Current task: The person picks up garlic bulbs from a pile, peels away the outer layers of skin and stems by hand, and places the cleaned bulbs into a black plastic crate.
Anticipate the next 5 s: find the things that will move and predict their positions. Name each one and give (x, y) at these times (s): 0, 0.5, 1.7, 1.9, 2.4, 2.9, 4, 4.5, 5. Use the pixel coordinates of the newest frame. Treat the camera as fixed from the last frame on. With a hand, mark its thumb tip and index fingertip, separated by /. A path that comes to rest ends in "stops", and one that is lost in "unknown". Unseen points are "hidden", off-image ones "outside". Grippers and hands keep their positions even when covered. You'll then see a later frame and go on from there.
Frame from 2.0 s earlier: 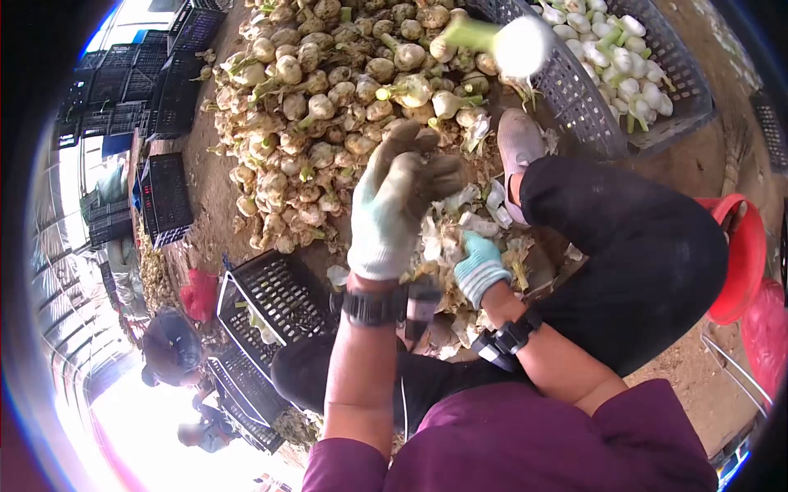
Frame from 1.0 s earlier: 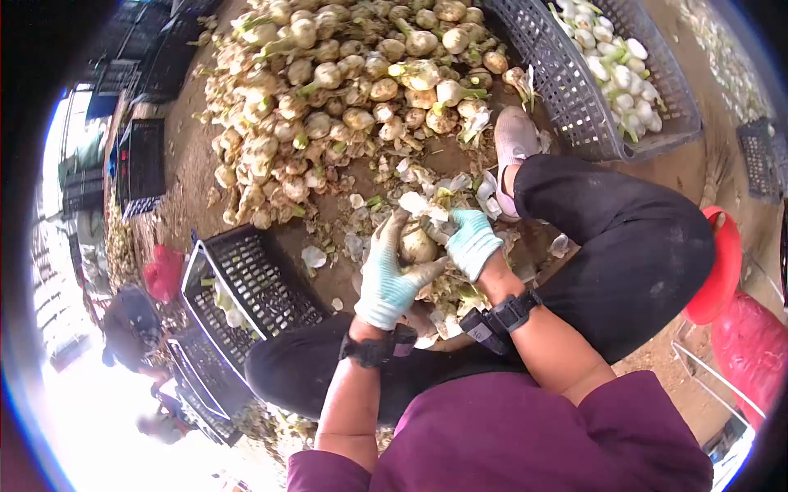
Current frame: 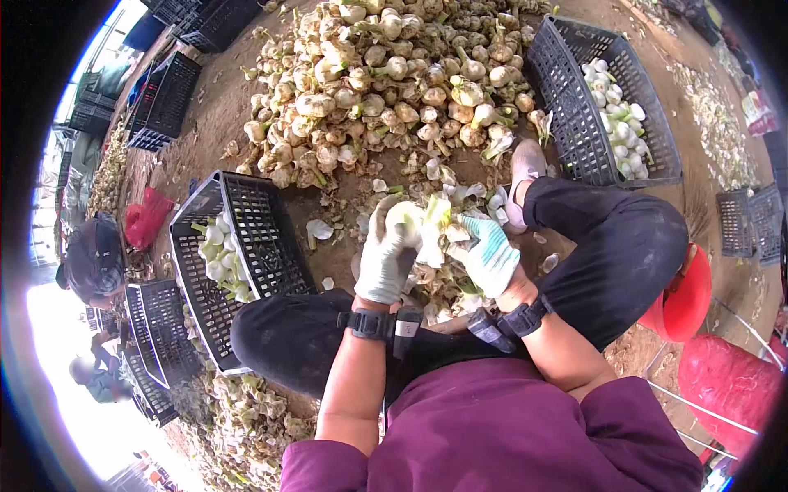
garlic bulb with stem: (408, 224) (432, 242) (369, 214) (232, 201) hidden hidden hidden hidden hidden
large garlic bulb with stem: (467, 93) (467, 93) (467, 93) (467, 93) (469, 94) (456, 193) (419, 219) (454, 251) (457, 243)
left hand: (391, 218)/(403, 204) (427, 248)/(429, 209) (337, 195)/(374, 181) (225, 211)/(253, 179) (476, 89)/(464, 85) (469, 189)/(458, 164) (389, 213)/(424, 211) (433, 252)/(432, 221) (419, 237)/(456, 237)
right hand: (455, 242)/(460, 221) (474, 228)/(464, 209) (454, 233)/(450, 210) (471, 209)/(469, 201) (474, 184)/(476, 174) (468, 184)/(473, 179) (462, 235)/(462, 219) (478, 210)/(483, 207) (481, 235)/(478, 234)

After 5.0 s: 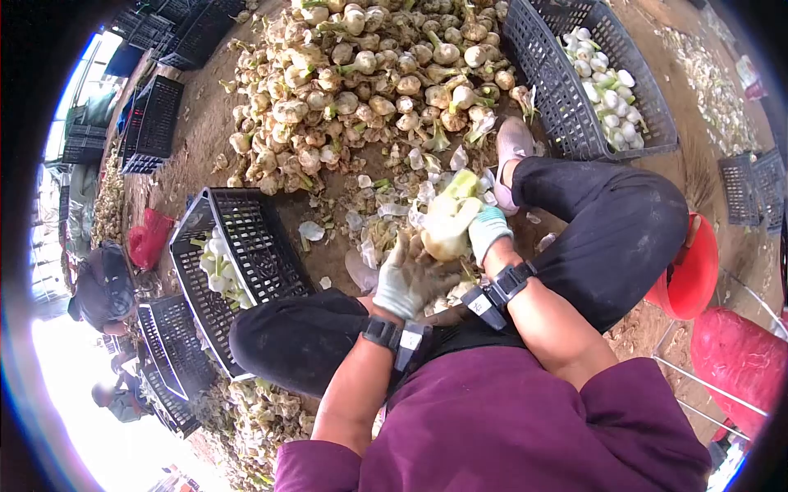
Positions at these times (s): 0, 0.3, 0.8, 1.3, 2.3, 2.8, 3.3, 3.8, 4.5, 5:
large garlic bulb with stem: (446, 231) (408, 225) (388, 228) (373, 227) (362, 235) (202, 258) hidden hidden hidden hidden
garlic bulb with stem: (452, 119) (452, 119) (452, 119) (452, 119) (452, 119) (452, 119) (452, 117) (434, 206) (413, 217) (396, 217)
left hand: (395, 233)/(435, 228) (350, 231)/(399, 212) (355, 217)/(391, 193) (352, 215)/(358, 205) (351, 224)/(363, 216) (202, 256)/(211, 222) (462, 113)/(447, 108) (444, 217)/(429, 178) (386, 216)/(406, 199) (350, 208)/(392, 199)
right hand: (467, 222)/(465, 221) (455, 212)/(447, 205) (420, 265)/(412, 248) (433, 201)/(440, 173) (392, 248)/(386, 231) (423, 231)/(419, 217) (472, 188)/(467, 185) (436, 198)/(440, 190) (433, 201)/(434, 194) (427, 236)/(419, 220)

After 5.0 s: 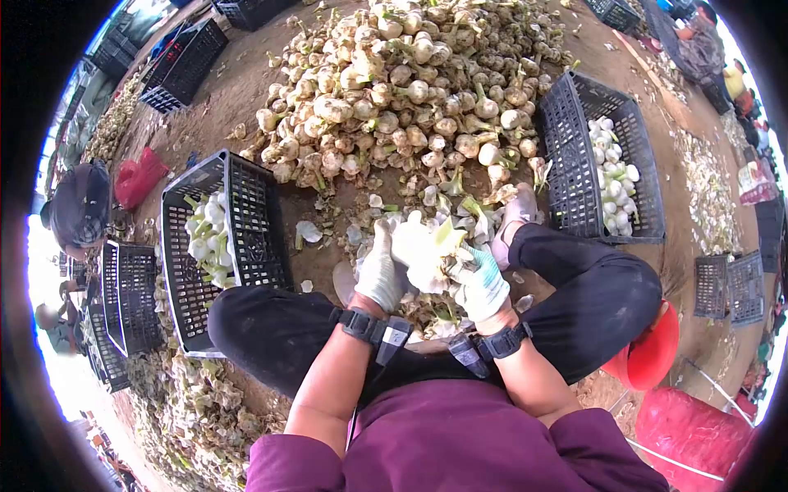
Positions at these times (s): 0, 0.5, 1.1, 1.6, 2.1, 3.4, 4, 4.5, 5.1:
garlic bulb with stem: (416, 244) (414, 255) (423, 268) (406, 251) (417, 252) (263, 216) hidden hidden hidden
pale garlic bulb with green stem: (489, 154) (489, 154) (489, 154) (489, 154) (489, 154) (489, 154) (490, 150) (461, 214) (417, 258)
left hand: (381, 222)/(417, 226) (414, 262)/(409, 232) (420, 272)/(424, 238) (388, 224)/(396, 224) (399, 222)/(408, 226) (262, 219)/(280, 196) (489, 168)/(503, 150) (481, 213)/(478, 185) (410, 235)/(433, 235)
right hand: (445, 268)/(441, 252) (460, 269)/(457, 258) (440, 274)/(444, 255) (450, 276)/(450, 263) (434, 268)/(433, 263) (437, 252)/(438, 233) (473, 229)/(470, 227) (487, 211)/(483, 210) (451, 243)/(453, 233)

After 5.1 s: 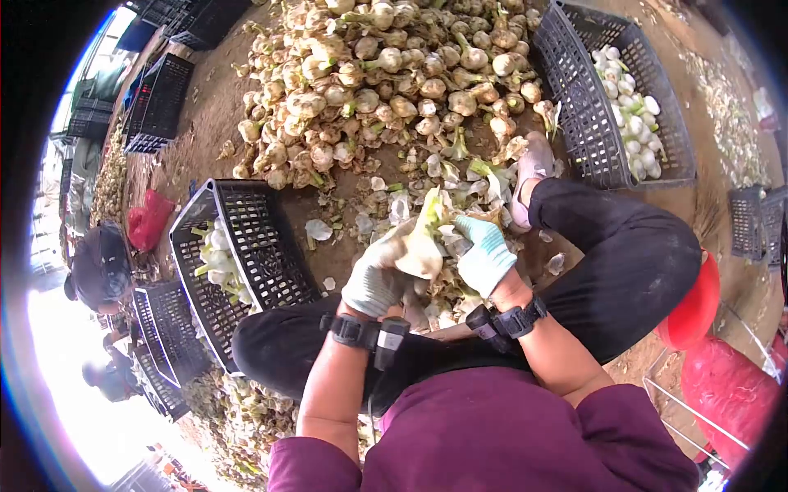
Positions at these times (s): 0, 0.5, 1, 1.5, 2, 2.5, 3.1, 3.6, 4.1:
pale garlic bulb with green stem: (419, 252) (398, 240) (406, 262) (390, 251) (388, 261) (383, 237) (314, 209) hidden hidden
brownish garlic bulb: (501, 125) (501, 125) (501, 125) (501, 125) (501, 125) (501, 125) (501, 125) (495, 125) (409, 216)
left hand: (396, 239)/(429, 225) (364, 226)/(405, 221) (360, 227)/(384, 227) (365, 250)/(381, 225) (351, 231)/(392, 227) (349, 215)/(384, 214) (301, 212)/(310, 195) (368, 190)/(394, 193) (432, 234)/(401, 192)
right hand: (449, 234)/(450, 219) (435, 259)/(440, 239) (418, 312)/(414, 295) (459, 243)/(457, 242) (428, 269)/(411, 237) (428, 261)/(430, 221) (466, 215)/(474, 211) (488, 123)/(506, 121) (432, 228)/(427, 207)

